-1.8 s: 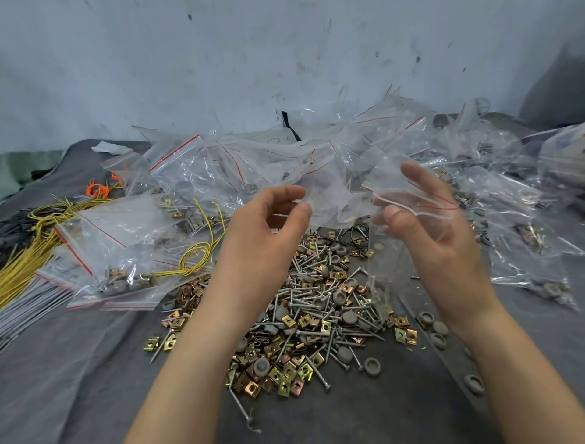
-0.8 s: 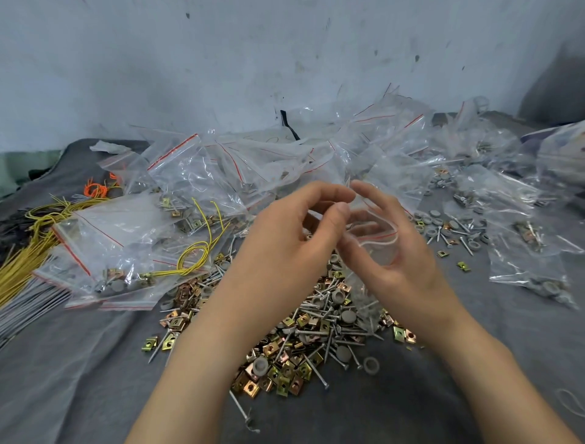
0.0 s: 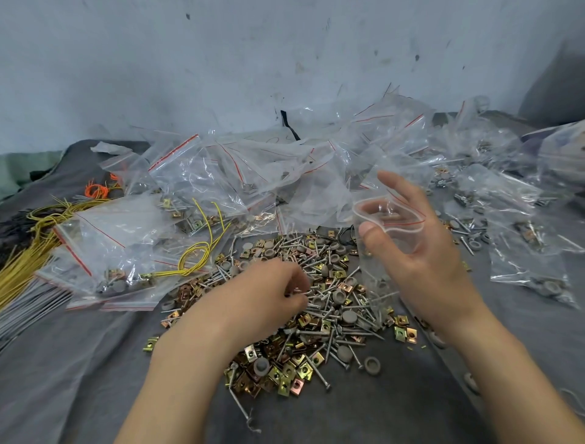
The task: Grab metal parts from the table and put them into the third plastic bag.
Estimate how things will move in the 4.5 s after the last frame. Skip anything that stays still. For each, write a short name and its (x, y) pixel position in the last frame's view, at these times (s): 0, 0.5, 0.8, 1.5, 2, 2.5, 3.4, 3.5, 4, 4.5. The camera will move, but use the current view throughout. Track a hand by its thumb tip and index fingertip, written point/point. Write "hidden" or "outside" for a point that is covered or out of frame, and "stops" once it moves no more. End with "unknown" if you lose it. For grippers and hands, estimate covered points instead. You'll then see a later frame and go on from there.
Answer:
clear zip bag with red stripe: (386, 249) (387, 249) (386, 249) (366, 263) (370, 263) (379, 256) (383, 252) (382, 252) (389, 249) (401, 241)
silver screw: hidden hidden (309, 227) (353, 218) hidden hidden hidden hidden hidden hidden
left hand: (308, 291)/(313, 285) (303, 279)/(311, 279) (315, 233)/(321, 217) (350, 201)/(358, 200) (355, 212)/(361, 203) (297, 231)/(301, 227) (309, 284)/(307, 282) (309, 285)/(308, 285) (279, 277)/(273, 290) (274, 250)/(273, 253)
right hand: (364, 227)/(377, 176) (365, 227)/(379, 176) (365, 227)/(378, 176) (337, 245)/(348, 187) (342, 245)/(354, 187) (357, 233)/(367, 183) (360, 230)/(372, 181) (359, 229)/(371, 181) (368, 226)/(380, 177) (383, 215)/(397, 169)

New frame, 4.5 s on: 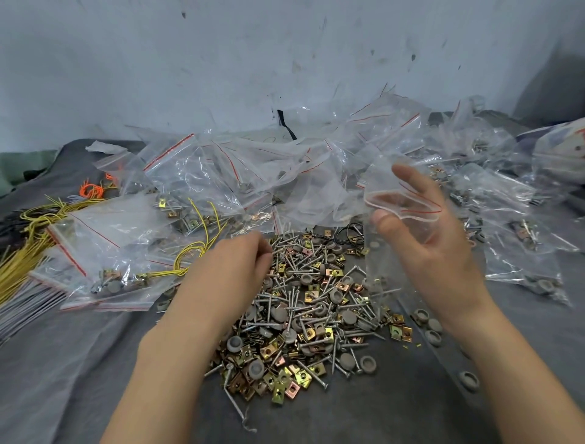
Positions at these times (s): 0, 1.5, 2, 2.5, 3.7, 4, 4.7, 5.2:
clear zip bag with red stripe: (396, 240) (353, 264) (377, 248) (389, 244) (388, 245) (391, 244) (389, 246) (387, 246)
left hand: (270, 249)/(269, 253) (314, 208)/(332, 203) (283, 251)/(282, 242) (263, 262)/(255, 248) (277, 263)/(278, 260) (278, 262)/(280, 257) (280, 265)/(279, 261) (293, 263)/(296, 252)
right hand: (378, 214)/(392, 168) (322, 246)/(334, 190) (353, 224)/(368, 174) (364, 220)/(381, 171) (367, 221)/(382, 172) (371, 220)/(383, 172) (369, 220)/(381, 172) (363, 223)/(377, 176)

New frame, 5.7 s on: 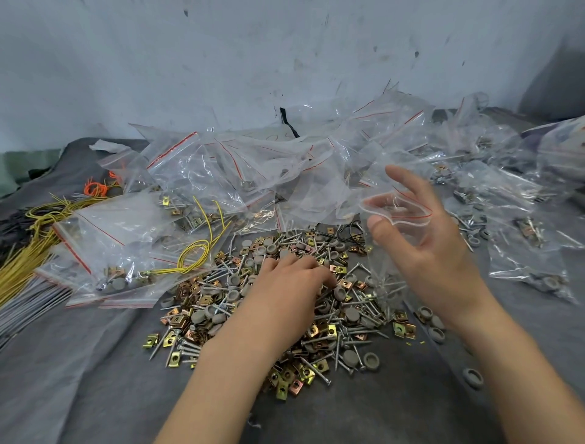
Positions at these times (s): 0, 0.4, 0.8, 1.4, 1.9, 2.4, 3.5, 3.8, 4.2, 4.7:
clear zip bag with red stripe: (392, 243) (392, 244) (393, 244) (390, 246) (363, 261) (361, 264) (376, 256) (377, 255) (376, 255) (366, 262)
left hand: (311, 282)/(340, 269) (307, 291)/(321, 274) (317, 289)/(323, 284) (301, 272)/(297, 272) (297, 212)/(311, 200) (332, 208)/(346, 189) (313, 261)/(305, 264) (288, 219)/(302, 222) (281, 216)/(292, 219) (290, 219)/(289, 223)
right hand: (370, 220)/(383, 172) (369, 222)/(382, 175) (371, 222)/(383, 173) (367, 222)/(380, 175) (339, 242)/(348, 187) (334, 243)/(348, 186) (352, 233)/(363, 182) (352, 234)/(362, 183) (350, 231)/(361, 182) (343, 240)/(351, 188)

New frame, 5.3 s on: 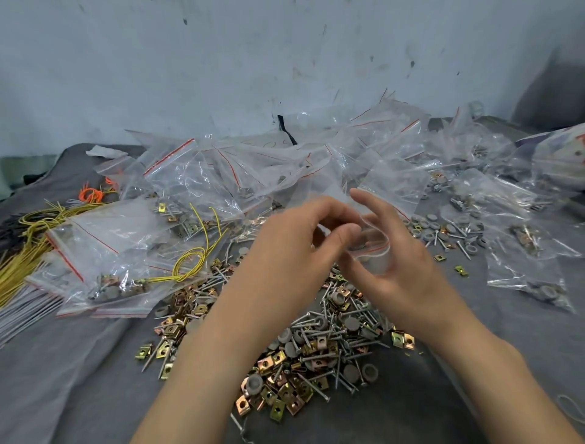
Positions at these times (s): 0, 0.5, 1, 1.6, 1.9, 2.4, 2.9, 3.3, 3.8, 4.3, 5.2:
clear zip bag with red stripe: (364, 275) (370, 268) (388, 256) (390, 254) (386, 258) (388, 257) (388, 256) (389, 257) (386, 256) (385, 256) (378, 259)
small brass clip nut: hidden hidden hidden hidden hidden hidden (289, 232) (296, 236) (293, 219) (291, 219) (308, 198)
left hand: (357, 229)/(367, 224) (296, 242)/(299, 232) (325, 280)/(324, 266) (318, 281)/(311, 278) (309, 274)/(307, 274) (295, 234)/(308, 230) (289, 236)/(299, 227) (296, 245)/(302, 227) (293, 220)/(303, 215) (293, 218)/(300, 215) (305, 206)/(309, 188)
right hand: (338, 257)/(351, 195) (344, 252)/(355, 193) (367, 229)/(380, 181) (368, 227)/(381, 182) (363, 231)/(374, 184) (364, 230)/(378, 183) (365, 229)/(380, 181) (367, 230)/(379, 181) (364, 230)/(377, 182) (363, 232)/(374, 184) (353, 238)/(367, 183)

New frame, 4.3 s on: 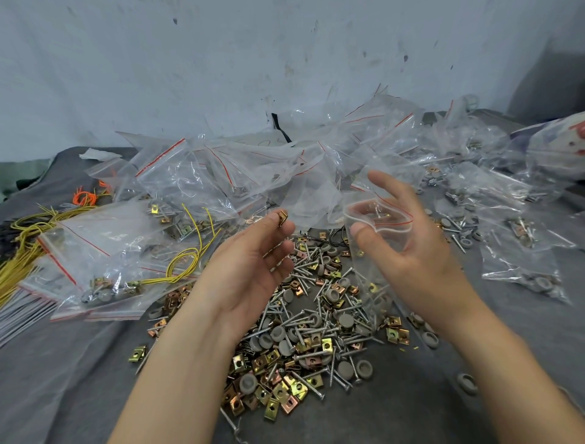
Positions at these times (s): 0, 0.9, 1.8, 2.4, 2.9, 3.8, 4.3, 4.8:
clear zip bag with red stripe: (377, 252) (369, 255) (365, 260) (367, 259) (367, 257) (363, 263) (361, 263) (373, 253)
small brass clip nut: (282, 217) (297, 195) hidden hidden hidden hidden hidden hidden
small copper-colored clip nut: hidden hidden hidden hidden (295, 227) (307, 212) hidden hidden
left hand: (284, 216)/(290, 212) (294, 203)/(297, 185) (290, 258)/(293, 248) (302, 278)/(300, 273) (289, 219)/(300, 217) (303, 215)/(302, 194) (332, 193)/(341, 186) (318, 271)/(320, 266)
right hand: (353, 228)/(364, 179) (343, 234)/(356, 179) (337, 241)/(351, 185) (343, 238)/(355, 183) (341, 237)/(354, 183) (334, 241)/(347, 186) (331, 243)/(344, 187) (351, 229)/(362, 178)

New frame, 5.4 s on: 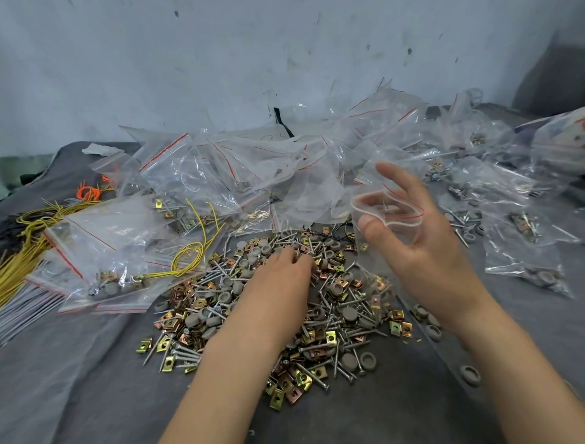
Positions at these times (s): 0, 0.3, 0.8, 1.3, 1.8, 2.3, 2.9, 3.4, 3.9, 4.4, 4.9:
clear zip bag with red stripe: (384, 245) (384, 245) (380, 245) (380, 248) (378, 248) (376, 249) (378, 248) (377, 249) (380, 246) (374, 248) (364, 256)
small copper-colored clip nut: hidden hidden hidden hidden hidden (290, 231) (279, 228) (280, 227) (277, 219) hidden hidden
left hand: (302, 281)/(315, 258) (306, 273)/(312, 262) (300, 250)/(313, 245) (301, 229)/(321, 230) (292, 233)/(313, 226) (288, 229)/(302, 231) (280, 233)/(291, 226) (285, 238)/(283, 221) (276, 222)/(286, 218) (276, 200)/(287, 197) (346, 201)/(354, 194)
right hand: (361, 220)/(374, 170) (362, 219)/(374, 169) (359, 221)/(370, 171) (357, 224)/(368, 172) (354, 223)/(367, 172) (353, 223)/(365, 173) (354, 225)/(366, 174) (352, 224)/(364, 174) (360, 220)/(371, 169) (350, 223)/(365, 169) (332, 237)/(346, 176)

